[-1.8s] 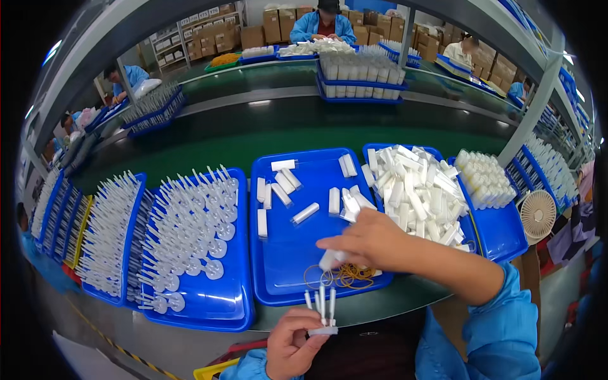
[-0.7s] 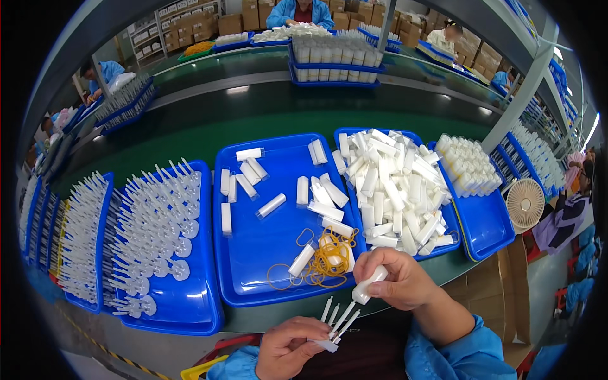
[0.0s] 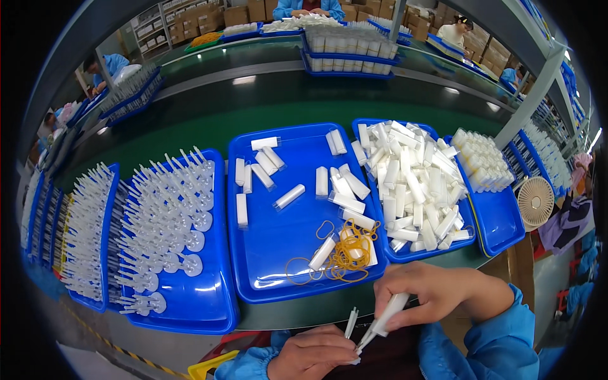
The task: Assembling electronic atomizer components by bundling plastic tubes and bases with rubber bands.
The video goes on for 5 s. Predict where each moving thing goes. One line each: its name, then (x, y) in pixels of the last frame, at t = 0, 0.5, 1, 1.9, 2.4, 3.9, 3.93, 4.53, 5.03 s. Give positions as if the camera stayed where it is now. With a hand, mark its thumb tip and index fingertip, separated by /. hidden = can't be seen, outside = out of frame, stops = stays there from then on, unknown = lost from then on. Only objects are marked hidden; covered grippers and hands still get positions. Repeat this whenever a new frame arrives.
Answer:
white pronged plastic base: (352, 358) (313, 339) (303, 330) (317, 323) (322, 333) (289, 321) (293, 322) (315, 326) (328, 336)
white plastic tube: (389, 314) (328, 315) (310, 300) (336, 300) (343, 318) (301, 290) (307, 292) (334, 297) (349, 308)
white plastic tube: (322, 253) (322, 253) (327, 254) (337, 258) (350, 283) (298, 287) (303, 288) (324, 295) hidden
white plastic tube: (290, 197) (290, 197) (290, 197) (290, 197) (290, 197) (296, 219) (301, 221) (320, 257) (344, 276)
left hand: (348, 355)/(353, 353) (319, 340)/(307, 329) (304, 333)/(292, 324) (320, 324)/(320, 322) (317, 338)/(332, 339) (291, 321)/(285, 314) (295, 322)/(290, 315) (317, 327)/(316, 320) (329, 333)/(330, 331)
right hand: (389, 327)/(380, 315) (328, 312)/(322, 294) (323, 267)/(319, 257) (330, 271)/(320, 257) (345, 298)/(336, 289) (287, 234)/(282, 211) (286, 235)/(282, 211) (309, 252)/(318, 247) (330, 270)/(334, 263)

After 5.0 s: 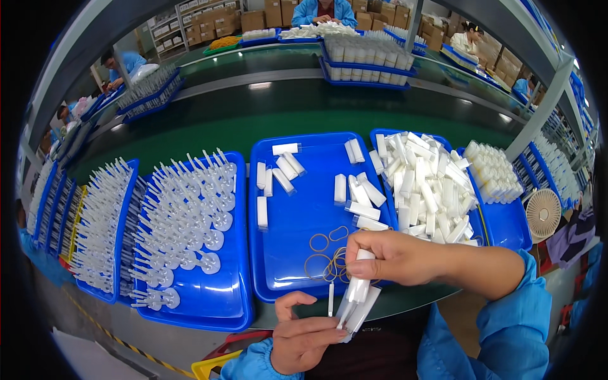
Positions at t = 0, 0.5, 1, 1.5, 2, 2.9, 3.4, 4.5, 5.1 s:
white pronged plastic base: (341, 335) (329, 320) (299, 302) (279, 305) (288, 301) (299, 323) (304, 327) (349, 330) (341, 341)
white plastic tube: (360, 277) (342, 288) hidden hidden hidden hidden hidden hidden hidden
white plastic tube: (262, 212) (262, 212) (262, 212) (262, 212) (262, 212) (262, 212) hidden (360, 287) (346, 319)
left hand: (342, 334)/(344, 331) (327, 316)/(313, 301) (291, 305)/(294, 286) (265, 300)/(281, 276) (274, 300)/(287, 287) (298, 326)/(284, 309) (309, 325)/(300, 319) (353, 329)/(348, 326) (318, 305)/(361, 287)
right hand: (348, 271)/(351, 266) (337, 291)/(326, 276) (328, 294)/(323, 281) (306, 289)/(300, 278) (313, 280)/(308, 277) (315, 271)/(307, 241) (290, 223)/(281, 216) (353, 280)/(353, 272) (340, 331)/(326, 303)

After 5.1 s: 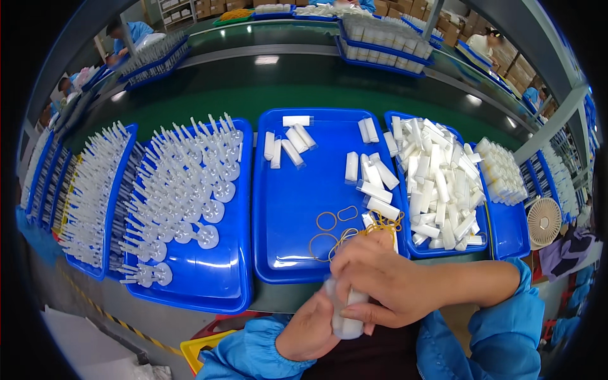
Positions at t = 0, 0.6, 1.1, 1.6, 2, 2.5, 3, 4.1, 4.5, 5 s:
white pronged plastic base: (348, 330) (348, 341) (310, 308) (318, 325) (346, 299) (349, 331) (369, 316) (504, 201) stops
white pronged plastic base: (207, 237) (207, 237) (207, 237) (207, 237) (207, 237) (207, 237) (207, 237) (198, 228) (190, 230) (230, 285)
white plastic tube: (351, 167) (351, 167) (351, 167) (351, 167) (351, 167) (351, 167) (351, 167) (351, 167) (351, 167) (317, 171)
yellow rubber band: (326, 221) (326, 221) (323, 220) (355, 281) (378, 285) (386, 299) hidden hidden hidden hidden
left hand: (326, 289)/(369, 273) (369, 329)/(374, 290) (339, 310)/(328, 293) (348, 342)/(340, 320) (357, 300)/(308, 240) (376, 306)/(339, 276) (366, 315)/(371, 279) (198, 250)/(197, 237) (190, 247)/(190, 235) (221, 291)/(204, 282)
right hand: (347, 319)/(336, 288) (345, 345)/(308, 322) (320, 218)/(318, 206) (367, 273)/(359, 262) (413, 315)/(382, 285) (411, 313)/(380, 291) (366, 325)/(370, 305) (505, 202)/(521, 186) (407, 180)/(401, 166) (332, 188)/(315, 168)

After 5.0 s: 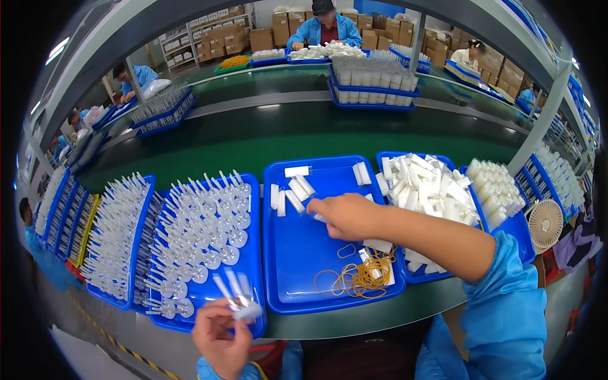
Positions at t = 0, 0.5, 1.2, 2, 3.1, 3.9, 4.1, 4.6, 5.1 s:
white pronged plastic base: (247, 312) (341, 340) (337, 329) (336, 321) (318, 326) (349, 322) (344, 321) (341, 327) (321, 319)
white plastic tube: (319, 215) (374, 273) (386, 282) (360, 301) (337, 300) (364, 297) (357, 296) (351, 309) (322, 289)
white plastic tube: (367, 229) (367, 229) (367, 229) (367, 229) hidden (358, 259) (354, 262) (355, 281) (315, 292)
left hand: (240, 317)/(225, 310) (340, 344)/(329, 329) (333, 327)/(324, 315) (333, 322)/(326, 307) (321, 326)/(306, 313) (349, 325)/(349, 315) (344, 321)/(344, 313) (343, 328)/(341, 320) (325, 320)/(309, 315)
right hand: (333, 229)/(317, 213) (374, 275)/(364, 242) (384, 286)/(384, 271) (364, 296)/(360, 293) (360, 233)/(353, 219) (337, 233)/(346, 245) (341, 247)/(352, 252) (344, 264)/(351, 271) (286, 242)/(295, 256)

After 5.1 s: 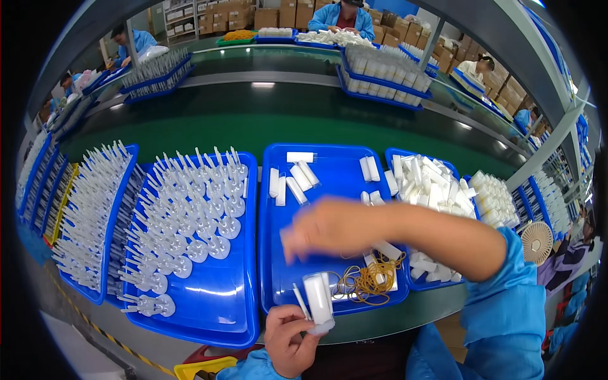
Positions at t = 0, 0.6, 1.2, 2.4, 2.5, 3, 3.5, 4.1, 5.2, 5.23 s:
white pronged plastic base: (321, 327) (314, 327) (341, 339) (348, 342) (345, 341) (327, 334) (348, 339) (357, 351) (324, 363) (320, 359)
white plastic tube: (325, 294) (338, 302) (367, 314) hidden hidden hidden hidden hidden hidden hidden
white plastic tube: (316, 297) (325, 297) (357, 309) hidden hidden hidden hidden hidden hidden hidden
white plastic tube: (300, 157) (302, 215) (367, 268) (367, 318) (364, 316) (336, 306) (368, 315) (379, 328) hidden hidden
white plastic tube: (309, 173) (309, 173) (309, 173) (309, 173) (309, 173) (321, 230) (361, 289) (383, 301) hidden hidden
left hand: (325, 327)/(310, 323) (319, 330)/(303, 316) (344, 340)/(343, 334) (354, 340)/(343, 329) (348, 340)/(339, 330) (337, 339)/(323, 327) (352, 345)/(352, 333) (360, 359)/(365, 348) outside/(348, 342) (343, 374)/(344, 342)
right hand: (290, 240)/(295, 254) (307, 221)/(300, 208) (364, 261)/(350, 243) (363, 323)/(361, 312) (361, 319)/(357, 305) (331, 238)/(323, 224) (368, 295)/(359, 285) (373, 308)/(372, 303) (332, 323)/(327, 315) (329, 309)/(325, 301)

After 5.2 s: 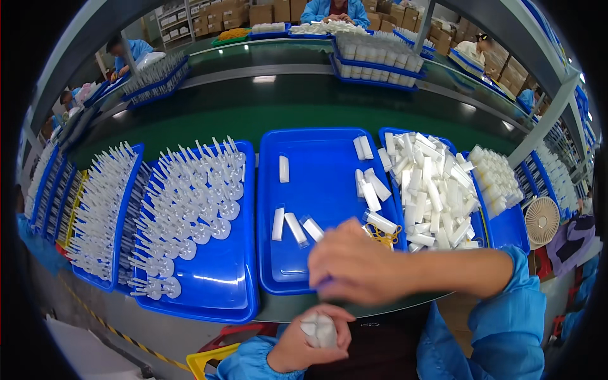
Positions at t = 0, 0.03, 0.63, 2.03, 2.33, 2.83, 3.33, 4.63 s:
white pronged plastic base: (321, 338) (317, 334) (306, 309) (356, 325) (406, 309) (501, 211) hidden hidden
white pronged plastic base: (154, 288) (154, 288) (154, 288) (154, 288) (154, 288) (154, 288) (149, 271) (341, 328)
white plastic tube: (313, 230) (313, 230) (313, 230) (313, 230) (313, 230) (313, 230) (313, 230) (373, 260)
left hand: (340, 358)/(345, 318) (340, 350)/(341, 317) (318, 298)/(305, 289) (356, 332)/(329, 283) (320, 364)/(328, 331) (181, 287)/(165, 272) (159, 294)/(152, 282) (341, 331)/(341, 323)
right hand: (326, 295)/(320, 286) (324, 282)/(319, 273) (338, 267)/(333, 260) (359, 335)/(348, 312) (414, 314)/(415, 293) (509, 203)/(514, 202) (463, 208)/(468, 196) (378, 256)/(360, 233)

